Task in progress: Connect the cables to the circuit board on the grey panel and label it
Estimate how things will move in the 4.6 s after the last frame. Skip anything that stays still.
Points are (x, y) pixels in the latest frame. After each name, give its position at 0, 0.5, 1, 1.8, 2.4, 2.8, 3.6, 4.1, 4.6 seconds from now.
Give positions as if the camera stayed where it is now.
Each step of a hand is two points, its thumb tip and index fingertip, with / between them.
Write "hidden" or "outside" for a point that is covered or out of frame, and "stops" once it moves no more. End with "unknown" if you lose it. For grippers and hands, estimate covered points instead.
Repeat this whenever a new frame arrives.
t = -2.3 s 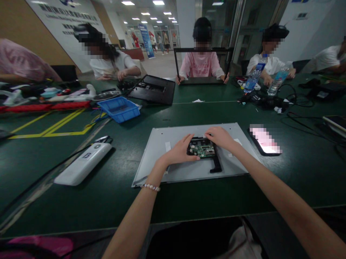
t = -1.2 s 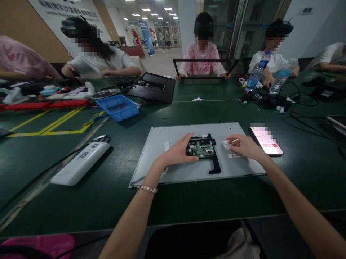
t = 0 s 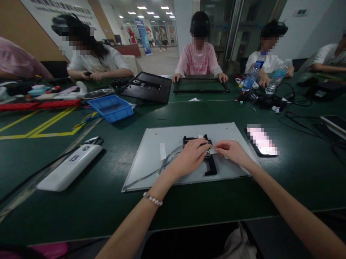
long white tape strip: (163, 150) (163, 150) (163, 150) (164, 153) (170, 159) stops
left hand: (205, 154)/(213, 147) (207, 157)/(214, 154) (201, 149)/(206, 141) (163, 146)/(164, 146) (166, 152)/(166, 151) (169, 155)/(168, 151) (170, 161)/(169, 156) (173, 164)/(169, 156) (173, 165)/(170, 156)
right hand: (217, 150)/(214, 150) (215, 152)/(213, 152) (221, 145)/(219, 146) (222, 147)/(218, 149) (221, 147)/(218, 148) (210, 151)/(202, 142) (177, 195)/(175, 178) (199, 169)/(193, 166) (215, 156)/(212, 152)

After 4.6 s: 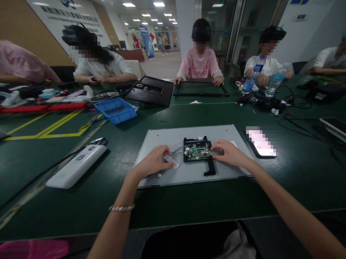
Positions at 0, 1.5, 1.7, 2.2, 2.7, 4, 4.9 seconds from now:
long white tape strip: (172, 161) (170, 158) (170, 158) (172, 161) hidden (168, 159) (159, 153)
short white tape strip: (212, 153) (220, 147) stops
small white tape piece: (201, 137) (201, 137) (201, 137) (201, 137) (202, 136) (210, 138) (210, 138)
left hand: (174, 164)/(171, 156) (169, 151)/(167, 146) (169, 150)/(167, 145) (186, 139)/(188, 136) (201, 137)/(201, 138) (168, 150)/(166, 146) (155, 147)/(159, 147)
right hand: (214, 157)/(211, 153) (224, 150)/(219, 147) (225, 148)/(221, 147) (225, 147)/(221, 148) (225, 146)/(220, 148) (223, 147)/(220, 146) (223, 148)/(219, 144)

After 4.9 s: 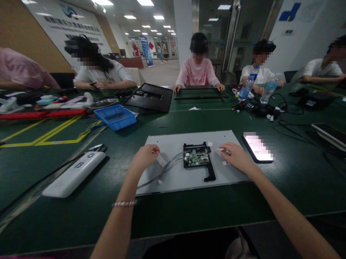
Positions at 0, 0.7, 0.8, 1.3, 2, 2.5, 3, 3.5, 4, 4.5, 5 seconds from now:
short white tape strip: (218, 151) (219, 150) (219, 150) (224, 150) (230, 150) (230, 150) (230, 150) (220, 152) (215, 154) (211, 155) (212, 158)
small white tape piece: (210, 144) (210, 144) (210, 144) (209, 144) hidden hidden (200, 144) stops
left hand: (156, 154)/(159, 154) (198, 151)/(195, 140) (199, 151)/(195, 140) (196, 154)/(192, 142) (196, 155)/(191, 142) (196, 155)/(192, 143) (197, 154)/(192, 142) (197, 154)/(192, 142) (197, 152)/(200, 143) (208, 163)/(212, 160) (208, 162)/(213, 156)
right hand: (223, 153)/(219, 150) (222, 153)/(218, 148) (221, 152)/(218, 147) (212, 145)/(211, 147) (202, 146)/(200, 147) (202, 146)/(199, 147) (223, 149)/(221, 143) (224, 154)/(222, 152) (218, 154)/(215, 154) (214, 157)/(210, 156) (218, 152)/(215, 153)

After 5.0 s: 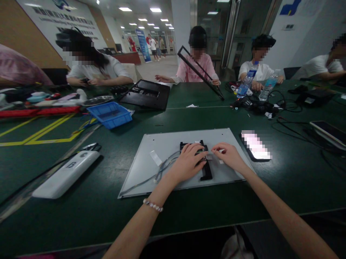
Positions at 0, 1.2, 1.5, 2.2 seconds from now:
long white tape strip: (156, 158) (162, 160) (165, 165) (166, 167)
left hand: (204, 162)/(210, 155) (156, 153)/(158, 152) (160, 158)/(161, 151) (167, 169)/(165, 163)
right hand: (214, 152)/(212, 152) (216, 152)/(211, 152) (198, 162)/(189, 155) (167, 211)/(166, 183)

